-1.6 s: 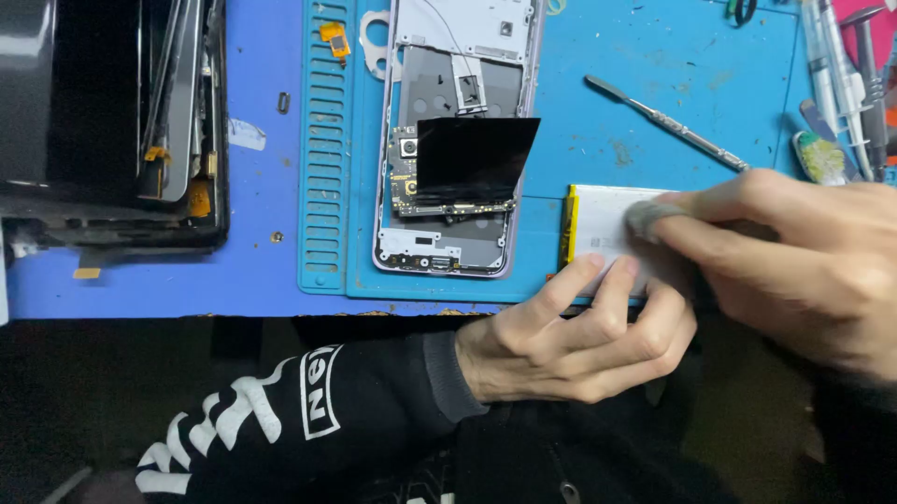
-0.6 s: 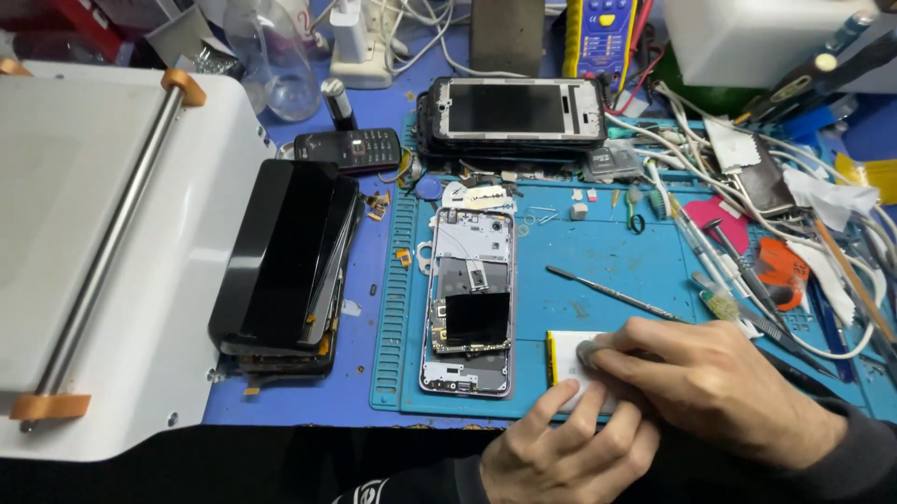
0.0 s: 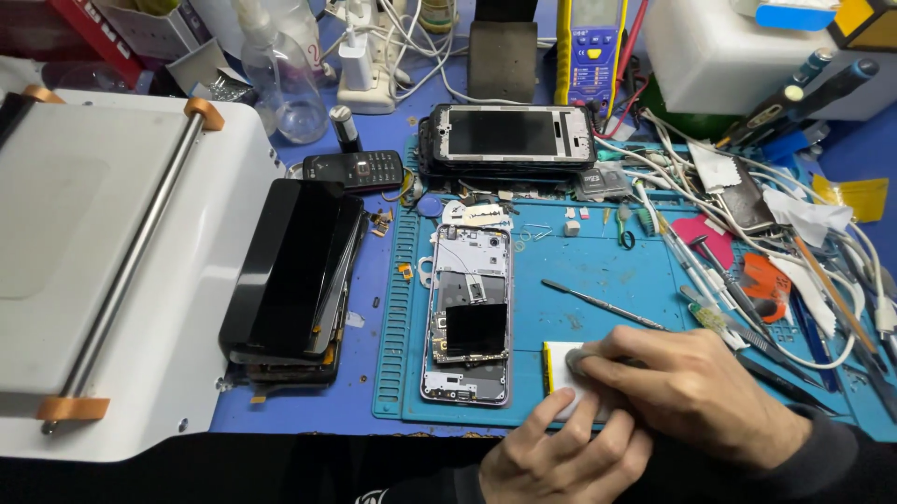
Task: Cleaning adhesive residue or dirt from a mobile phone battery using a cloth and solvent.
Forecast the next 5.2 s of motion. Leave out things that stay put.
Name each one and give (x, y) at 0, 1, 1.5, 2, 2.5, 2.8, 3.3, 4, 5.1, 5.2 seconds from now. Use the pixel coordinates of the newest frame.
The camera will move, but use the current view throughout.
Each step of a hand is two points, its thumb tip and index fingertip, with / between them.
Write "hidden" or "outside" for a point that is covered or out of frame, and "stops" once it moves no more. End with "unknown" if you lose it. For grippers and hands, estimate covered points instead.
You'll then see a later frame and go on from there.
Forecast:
grey cleaning cloth: (576, 361) (599, 340) (594, 340) (575, 340) (581, 355) (572, 356) (610, 348) (576, 357) (554, 351) (561, 357)
left hand: (617, 451)/(631, 430) (615, 440)/(628, 415) (611, 438)/(627, 413) (613, 439)/(628, 414) (615, 443)/(628, 418) (615, 448)/(627, 422) (618, 446)/(630, 423) (615, 433)/(625, 409) (601, 438)/(615, 416) (601, 435)/(612, 414)
right hand: (627, 396)/(593, 361) (641, 366)/(602, 337) (637, 361)/(598, 337) (616, 364)/(586, 339) (624, 385)/(593, 355) (614, 386)/(581, 357) (655, 365)/(619, 341) (612, 370)/(584, 350) (584, 351)/(559, 344) (588, 356)/(565, 349)

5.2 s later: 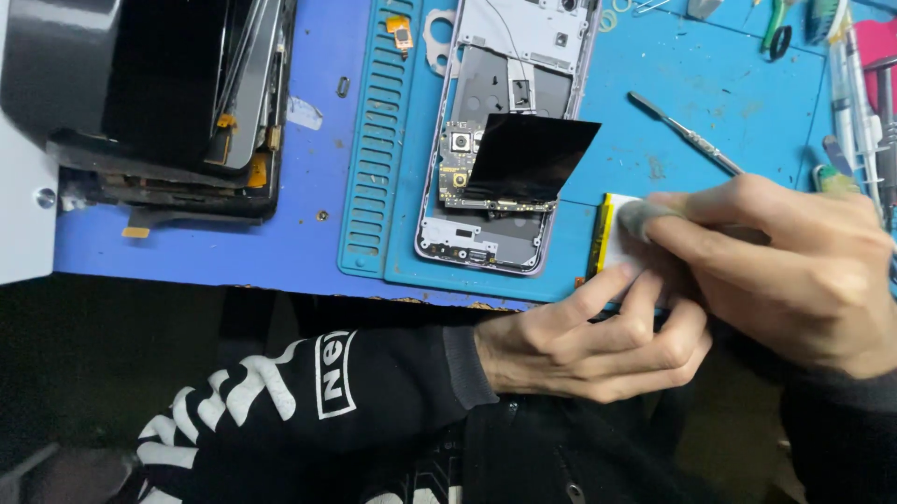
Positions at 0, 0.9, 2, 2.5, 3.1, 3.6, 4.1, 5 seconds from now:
grey cleaning cloth: (636, 220) (621, 211) (653, 220) (615, 207) (624, 211) (704, 231) (663, 227) (659, 228)
left hand: (658, 333)/(692, 315) (652, 336)/(689, 321) (659, 331)/(679, 318) (661, 336)/(694, 319) (664, 339)/(684, 325) (665, 332)/(679, 323) (671, 343)/(692, 324) (672, 348)/(692, 330)
right hand: (679, 226)/(654, 212) (670, 226)/(640, 210) (700, 230)/(672, 221) (661, 211)/(638, 201) (671, 225)/(646, 199) (739, 247)/(716, 219) (710, 241)/(682, 218) (702, 240)/(679, 221)

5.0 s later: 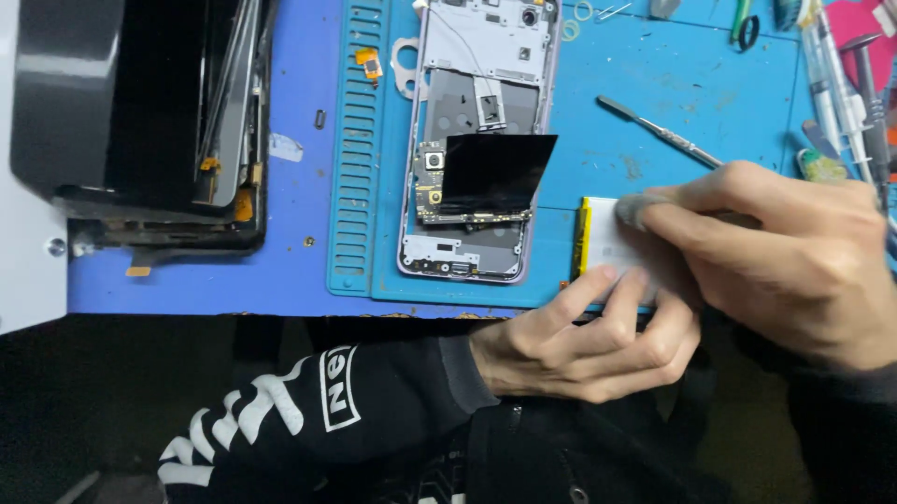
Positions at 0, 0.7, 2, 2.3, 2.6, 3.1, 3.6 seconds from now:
grey cleaning cloth: (632, 211) (638, 227) hidden outside outside outside outside
left hand: (651, 333)/(670, 315) (643, 334)/(661, 309) (673, 329)/(721, 304) (684, 338)/(727, 311) (674, 334)/(707, 311) (673, 336)/(718, 325) (681, 346)/(727, 336)
right hand: (676, 221)/(648, 205) (683, 244)/(655, 218) unknown

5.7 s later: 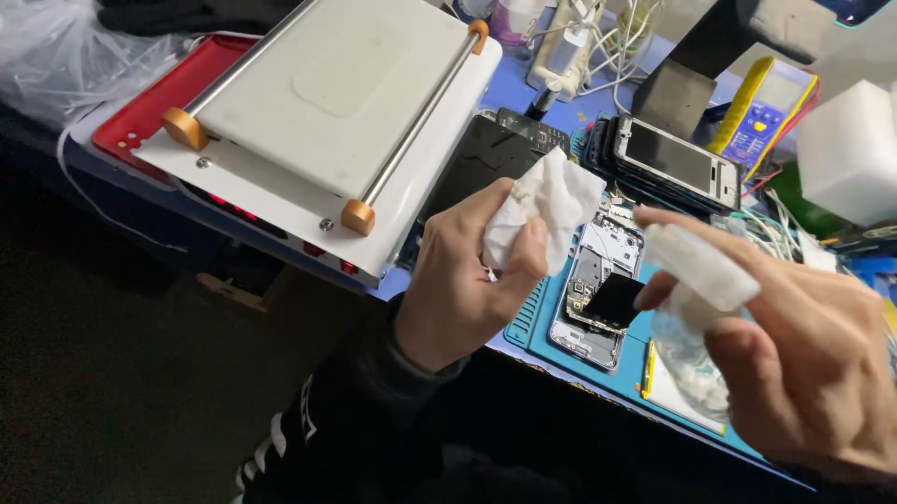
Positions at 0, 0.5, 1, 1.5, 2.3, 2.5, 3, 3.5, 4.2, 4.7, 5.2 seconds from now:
white tissue wipe: (547, 210) (553, 241) (551, 256) (556, 217) (729, 373) (735, 394) (807, 436) (759, 381) (723, 367) (735, 365) (709, 361)
clear plastic spray bottle: (697, 333) (729, 283) (534, 36) (501, 58) hidden hidden hidden hidden hidden hidden hidden
left hand: (543, 227)/(525, 225) (547, 253)/(541, 245) (542, 272)/(533, 272) (544, 232)/(542, 246) (720, 371)/(717, 361) (714, 359)/(716, 389) (743, 430)/(744, 429) (721, 395)/(735, 378) (710, 387)/(719, 373) stops
right hand: (717, 311)/(658, 221) (783, 250)/(692, 213) (610, 32)/(618, 37) unknown

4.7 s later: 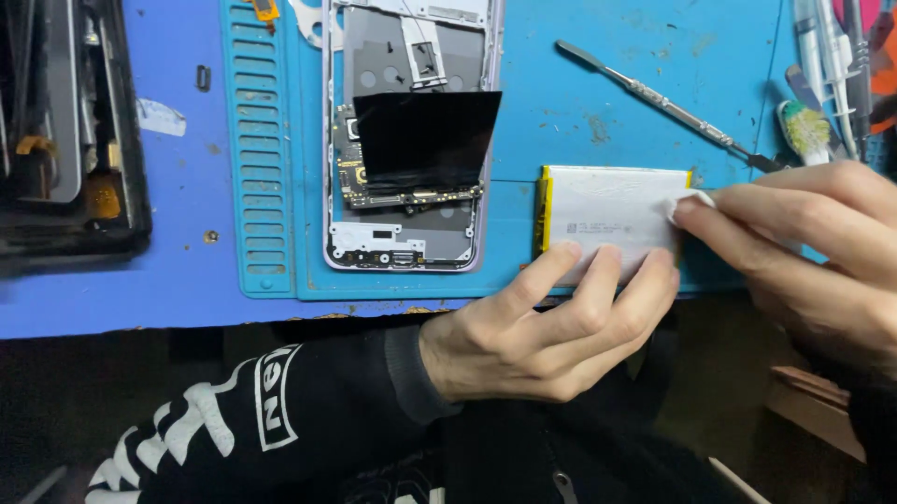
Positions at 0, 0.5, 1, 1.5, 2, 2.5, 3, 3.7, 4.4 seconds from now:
white tissue wipe: (687, 206) (639, 203) (762, 185) (674, 204) (668, 189) (688, 189) (687, 186) (665, 192) (654, 189)
left hand: (617, 302)/(643, 263) (621, 307)/(651, 268) (631, 305)/(658, 266) (628, 311)/(657, 267) (623, 309)/(658, 267) (630, 315)/(657, 274) (631, 315)/(664, 271) (630, 318)/(657, 274) (628, 317)/(657, 277)
right hand: (743, 268)/(670, 207) (735, 268)/(657, 198) (761, 218)/(748, 179) (730, 234)/(686, 201) (741, 226)/(682, 188) (743, 224)/(686, 189) (737, 208)/(684, 180) (734, 229)/(680, 186) (728, 217)/(675, 186)

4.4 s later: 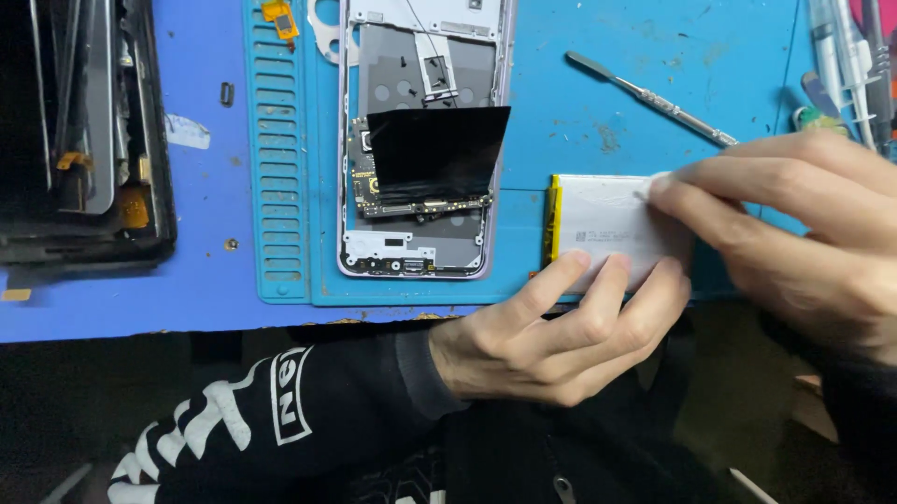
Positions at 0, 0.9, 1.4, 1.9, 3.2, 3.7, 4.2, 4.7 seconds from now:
white tissue wipe: (655, 186) (644, 195) (621, 197) (631, 207) (623, 208) (609, 213) (586, 201) (561, 191)
left hand: (628, 311)/(656, 272) (622, 310)/(657, 273) (621, 315)/(654, 277) (614, 313)/(646, 275) (617, 320)/(642, 281) (619, 326)/(636, 284) (617, 330)/(641, 287) (619, 333)/(647, 290)
right hand: (728, 214)/(675, 183) (729, 245)/(666, 190) (713, 253)/(648, 191) (711, 269)/(649, 206) (690, 254)/(624, 207) (678, 271)/(606, 202) (666, 260)/(588, 195) (676, 266)/(592, 193)

